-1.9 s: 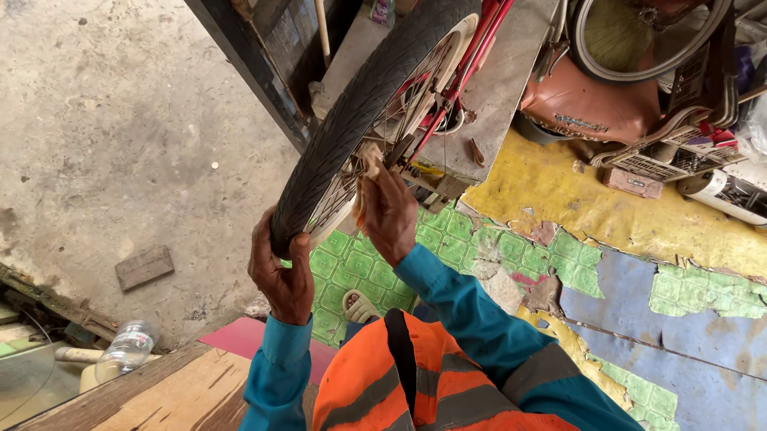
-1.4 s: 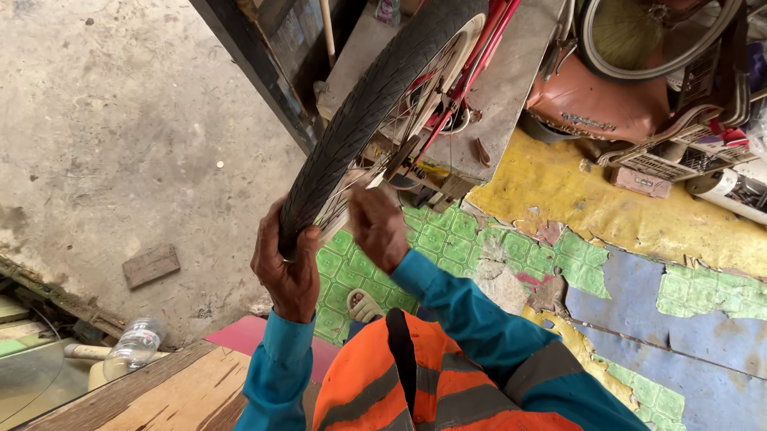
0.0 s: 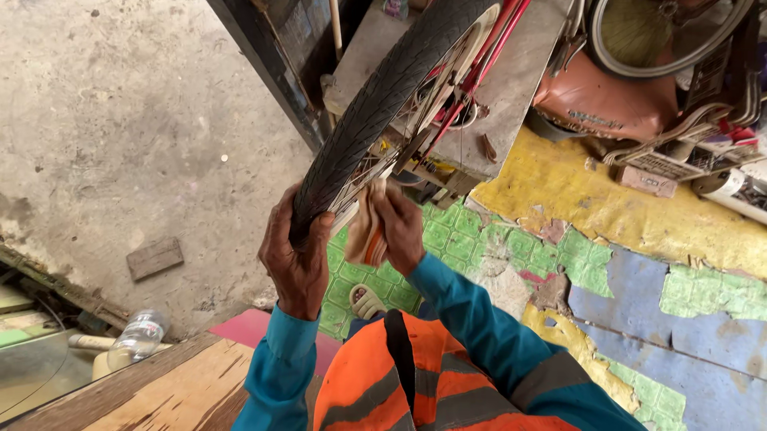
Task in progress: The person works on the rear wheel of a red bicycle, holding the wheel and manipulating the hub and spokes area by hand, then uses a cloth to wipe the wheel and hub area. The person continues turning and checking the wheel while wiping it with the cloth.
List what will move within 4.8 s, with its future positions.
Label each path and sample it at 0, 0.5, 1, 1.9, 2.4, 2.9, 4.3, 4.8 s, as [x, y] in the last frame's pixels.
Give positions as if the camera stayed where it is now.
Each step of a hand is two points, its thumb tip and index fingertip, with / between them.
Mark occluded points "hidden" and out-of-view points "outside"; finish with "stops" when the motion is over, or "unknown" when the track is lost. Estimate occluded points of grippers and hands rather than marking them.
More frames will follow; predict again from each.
red bicycle's wheel with black tire: [391, 125] [394, 120] [396, 112] [397, 102] [391, 115] [390, 109] [399, 106] [389, 115]
beige and orange cloth: [367, 230] [343, 245] [346, 240] [334, 252] [352, 217] [364, 213] [341, 253] [377, 195]
left hand: [325, 213]/[300, 185] [329, 204]/[305, 174] [333, 195]/[304, 166] [344, 194]/[315, 155] [330, 225]/[304, 206] [327, 221]/[301, 212] [354, 191]/[317, 176] [325, 227]/[297, 195]
right hand: [379, 190]/[368, 193] [346, 204]/[337, 207] [357, 211]/[354, 215] [335, 239]/[331, 228] [357, 193]/[348, 202] [373, 181]/[365, 181] [336, 216]/[335, 215] [368, 208]/[362, 184]

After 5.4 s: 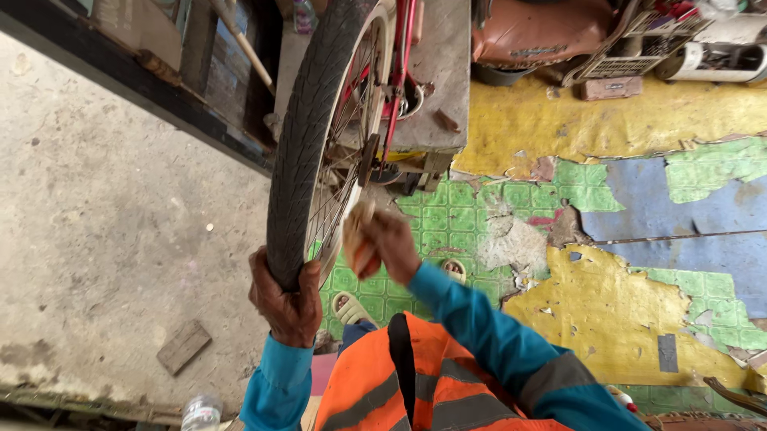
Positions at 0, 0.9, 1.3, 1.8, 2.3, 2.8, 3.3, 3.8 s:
beige and orange cloth: [360, 237] [358, 206] [334, 251] [330, 290] [359, 197] [361, 226] [342, 280] [339, 243]
left hand: [313, 263]/[281, 247] [317, 247]/[286, 236] [318, 241]/[284, 236] [320, 225]/[284, 220] [321, 268]/[270, 251] [319, 257]/[278, 245] [324, 231]/[277, 214] [316, 255]/[273, 235]
right hand: [360, 220]/[354, 216] [351, 204]/[347, 200] [331, 256]/[342, 267] [325, 256]/[315, 250] [352, 224]/[339, 208] [366, 211]/[356, 205] [328, 249]/[325, 248] [334, 271]/[327, 266]

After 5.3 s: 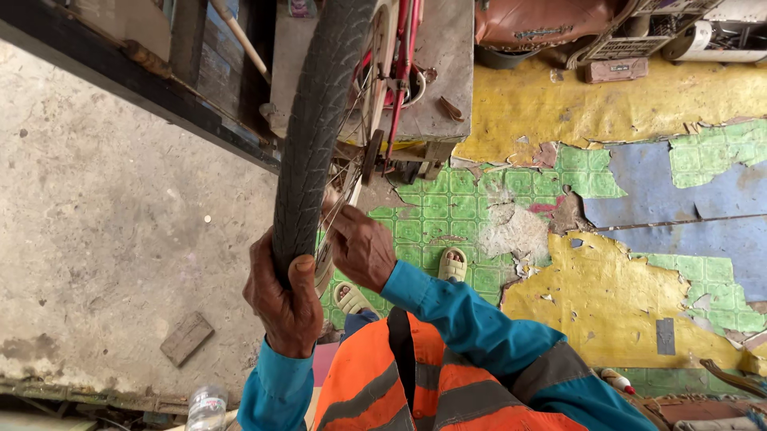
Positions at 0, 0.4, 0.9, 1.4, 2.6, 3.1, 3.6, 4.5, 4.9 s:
beige and orange cloth: [333, 204] [317, 276] [350, 202] [363, 255] [341, 239] [354, 234] [343, 274] [343, 279] [365, 205]
left hand: [299, 258]/[282, 227] [296, 256]/[281, 227] [299, 251]/[282, 220] [295, 248]/[282, 225] [310, 266]/[283, 249] [316, 250]/[286, 231] [321, 212]/[285, 200] [328, 233]/[285, 221] [330, 228]/[288, 219]
right hand: [332, 228]/[326, 218] [317, 268]/[313, 272] [329, 228]/[320, 210] [370, 230]/[359, 222] [335, 258]/[317, 251] [349, 199]/[343, 206] [324, 250]/[326, 260] [328, 243]/[341, 255] [341, 236]/[333, 235]

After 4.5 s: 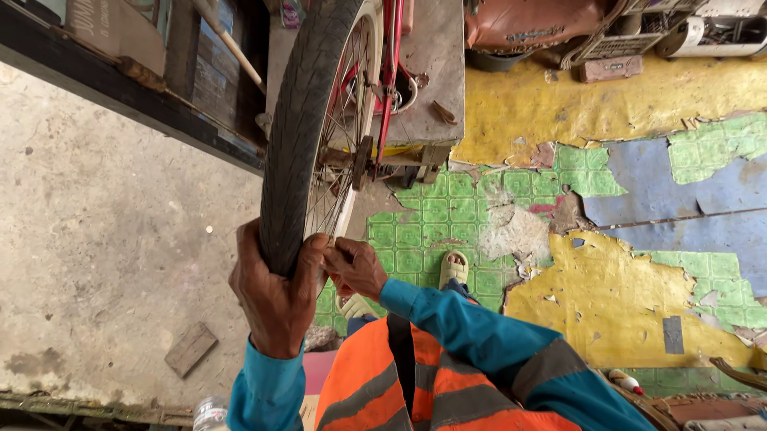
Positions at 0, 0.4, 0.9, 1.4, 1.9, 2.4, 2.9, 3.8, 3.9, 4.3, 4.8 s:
red bicycle's wheel with black tire: [322, 134] [321, 139] [319, 148] [320, 143] [321, 142] [319, 143] [319, 141] [319, 148] [317, 150] [314, 145] [319, 151]
beige and orange cloth: [340, 283] [359, 210] [362, 208] [345, 251] [348, 239] [364, 192] [353, 235] [351, 227] [346, 230] [346, 247] [363, 246]
left hand: [319, 237]/[278, 227] [320, 231]/[281, 224] [318, 249]/[251, 213] [317, 214]/[269, 192] [317, 235]/[271, 207] [317, 233]/[268, 201] [320, 228]/[275, 203] [321, 238]/[264, 202] [317, 246]/[260, 220] [318, 239]/[270, 216] [227, 239]/[271, 219]
right hand: [325, 248]/[338, 260] [336, 240]/[328, 240] [359, 196]/[357, 202] [329, 223]/[326, 227] [348, 199]/[340, 193] [355, 209]/[350, 202] [345, 215]/[344, 212] [348, 204]/[350, 215] [342, 205]/[338, 219] [341, 220]/[335, 220] [362, 236]/[358, 242]

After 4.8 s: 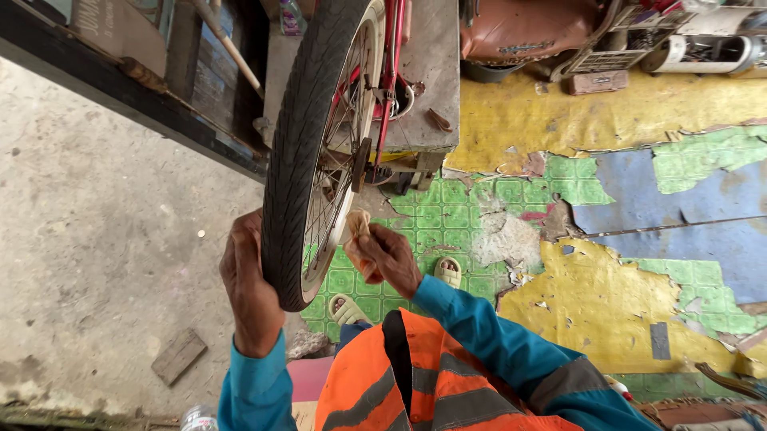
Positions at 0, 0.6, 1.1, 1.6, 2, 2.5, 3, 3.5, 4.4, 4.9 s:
red bicycle's wheel with black tire: [324, 148] [332, 153] [332, 153] [332, 153] [332, 153] [332, 153] [334, 154] [330, 152] [307, 152] [313, 155]
beige and orange cloth: [362, 244] [411, 248] [444, 274] [290, 301] [263, 251] [264, 219] [318, 193] [320, 202] [319, 213] [309, 225]
left hand: [235, 231]/[276, 214] [339, 389]/[342, 377] [329, 415]/[345, 412] [256, 416]/[273, 416] [241, 263]/[268, 261] [271, 195]/[278, 205] [330, 175]/[328, 182] [339, 188]/[332, 183] [330, 203]/[333, 206] [310, 204]/[318, 207]
right hand: [361, 234]/[357, 240] [440, 251]/[429, 245] [472, 291]/[487, 287] [290, 329]/[294, 317] [244, 256]/[257, 243] [344, 300]/[346, 288] [316, 297]/[323, 261] [312, 295]/[325, 257] [306, 285]/[357, 254] [310, 283]/[334, 273]

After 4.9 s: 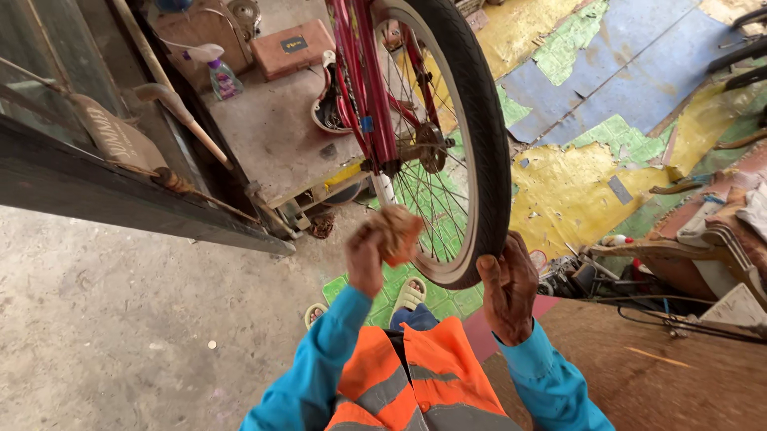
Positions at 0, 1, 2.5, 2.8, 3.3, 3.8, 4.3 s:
beige and orange cloth: [398, 235] [402, 208] [409, 214] [423, 254] [396, 197] [393, 198] [403, 222]
left hand: [388, 216]/[395, 215] [407, 190]/[408, 188] [400, 186]/[408, 193] [422, 229]/[428, 235] [407, 176]/[409, 183] [402, 179]/[398, 175] [409, 203]/[407, 209]
right hand: [485, 256]/[479, 245] [484, 226]/[481, 222] [485, 251]/[491, 216] [484, 241]/[486, 215] [484, 243]/[485, 219] [483, 234]/[482, 212] [486, 212]/[486, 190]

